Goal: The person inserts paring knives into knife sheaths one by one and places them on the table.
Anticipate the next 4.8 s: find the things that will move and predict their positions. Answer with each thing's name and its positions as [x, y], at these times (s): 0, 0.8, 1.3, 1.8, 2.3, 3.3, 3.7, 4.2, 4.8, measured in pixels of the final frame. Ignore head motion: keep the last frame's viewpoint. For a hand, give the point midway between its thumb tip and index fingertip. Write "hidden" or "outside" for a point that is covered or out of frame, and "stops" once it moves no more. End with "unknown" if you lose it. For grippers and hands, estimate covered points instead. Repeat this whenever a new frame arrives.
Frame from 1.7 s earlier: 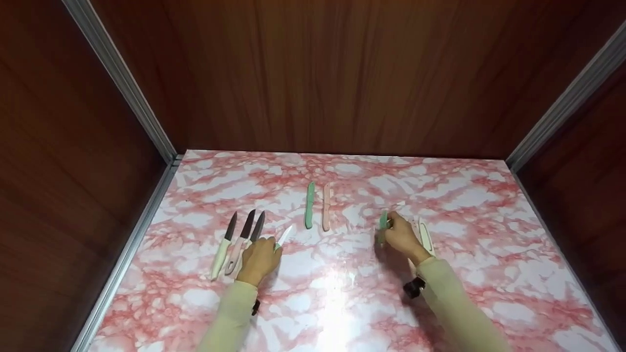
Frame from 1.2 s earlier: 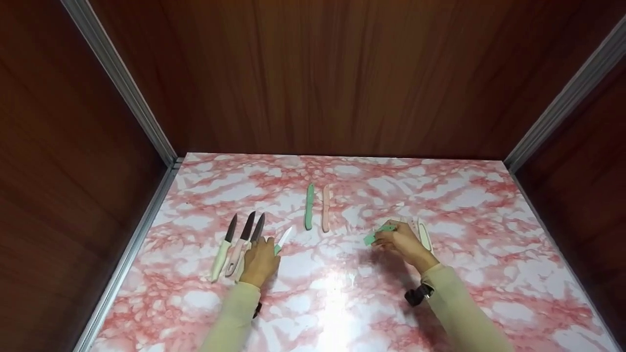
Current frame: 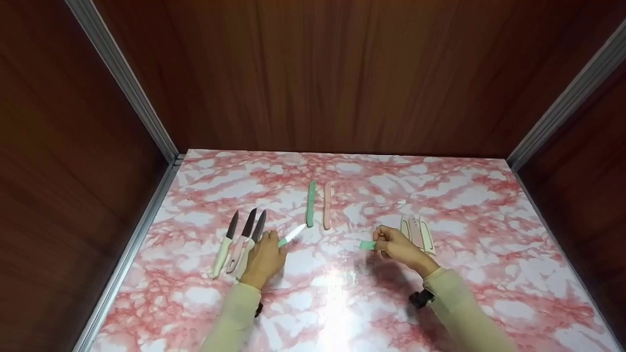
green-handled paring knife: [283, 242] [322, 248] [329, 251] [332, 252] [334, 252] [340, 254] stops
left hand: [286, 239] [321, 250] [329, 252] [331, 253] [334, 253] [339, 255] stops
right hand: [377, 241] [374, 247] [370, 248] [367, 247] [368, 248] [366, 251] stops

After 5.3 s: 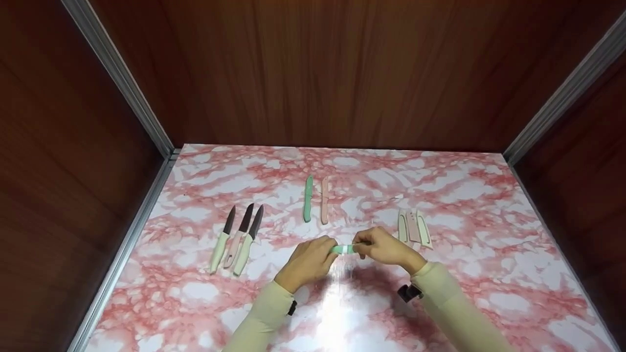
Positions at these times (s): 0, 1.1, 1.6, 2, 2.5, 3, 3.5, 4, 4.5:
green-handled paring knife: [341, 249] [341, 251] [341, 252] [330, 243] [297, 214] [287, 207] [287, 205] [289, 202] [292, 199]
green knife sheath: [362, 248] [359, 250] [358, 250] [347, 238] [309, 201] [292, 194] [289, 194] [291, 190] [294, 187]
left hand: [340, 250] [341, 251] [343, 253] [329, 245] [299, 217] [291, 209] [292, 207] stops
right hand: [359, 247] [355, 249] [355, 249] [364, 238] [375, 247] [384, 253] [388, 255] [390, 257] [393, 257]

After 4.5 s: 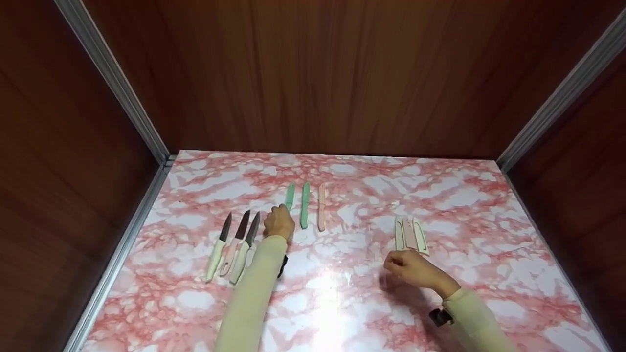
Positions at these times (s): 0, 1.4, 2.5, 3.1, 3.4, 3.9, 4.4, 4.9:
cream knife sheath: [421, 238] [421, 238] [421, 236] [424, 234] [421, 229] [410, 233] [406, 243] [397, 251]
left hand: [292, 212] [269, 231] [257, 247] [251, 248] [249, 246] [249, 248] [249, 249] [255, 242]
right hand: [390, 264] [418, 245] [426, 237] [429, 238] [424, 231] [412, 225] [408, 227] [407, 234]

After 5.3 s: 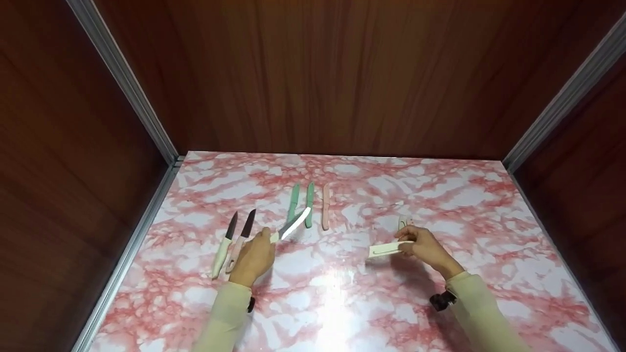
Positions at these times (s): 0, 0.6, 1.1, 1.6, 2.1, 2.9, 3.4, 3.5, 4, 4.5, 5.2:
cream-handled paring knife: [278, 237] [296, 245] [310, 249] [319, 247] [318, 249] [318, 250] [319, 250] [319, 250] [321, 252] [323, 253] [327, 252]
left hand: [277, 237] [297, 244] [309, 249] [318, 248] [319, 249] [318, 249] [319, 249] [320, 249] [321, 252] [323, 252] [327, 251]
right hand: [401, 240] [396, 246] [394, 243] [385, 244] [386, 243] [387, 243] [386, 243] [386, 244] [382, 245] stops

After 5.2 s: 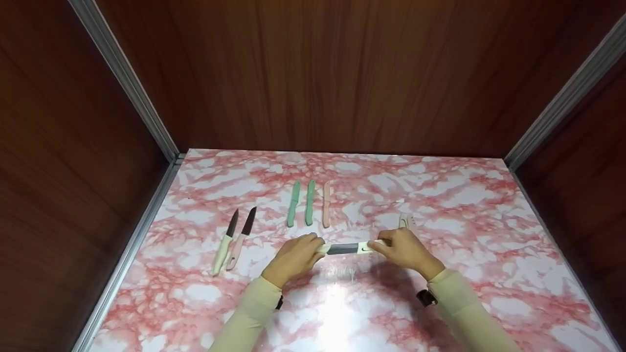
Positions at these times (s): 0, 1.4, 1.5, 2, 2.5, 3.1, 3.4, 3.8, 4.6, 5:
cream-handled paring knife: [328, 249] [336, 245] [336, 245] [337, 246] [338, 246] [339, 245] [340, 245] stops
left hand: [327, 249] [337, 244] [337, 245] [338, 245] [340, 246] [340, 245] stops

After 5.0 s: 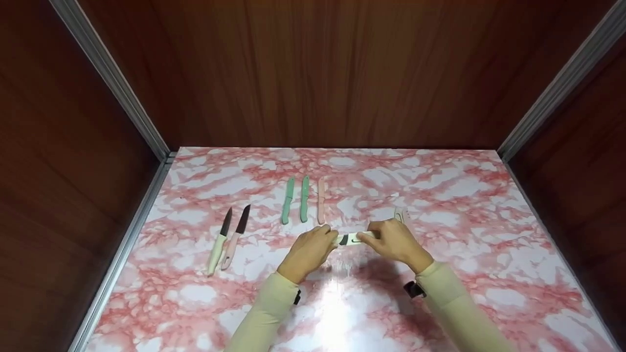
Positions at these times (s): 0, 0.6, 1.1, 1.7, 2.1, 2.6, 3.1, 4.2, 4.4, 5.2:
cream-handled paring knife: [339, 240] [340, 239] [342, 239] [343, 242] [338, 244] [309, 228] [272, 209] [271, 203] stops
cream knife sheath: [369, 238] [367, 237] [367, 236] [367, 239] [363, 239] [332, 217] [285, 190] [276, 188] stops
left hand: [340, 241] [341, 240] [343, 239] [344, 244] [337, 245] [310, 228] [278, 212] stops
right hand: [369, 236] [368, 236] [369, 235] [369, 237] [368, 237] [384, 236] [388, 250] [390, 259] [391, 260] [392, 255]

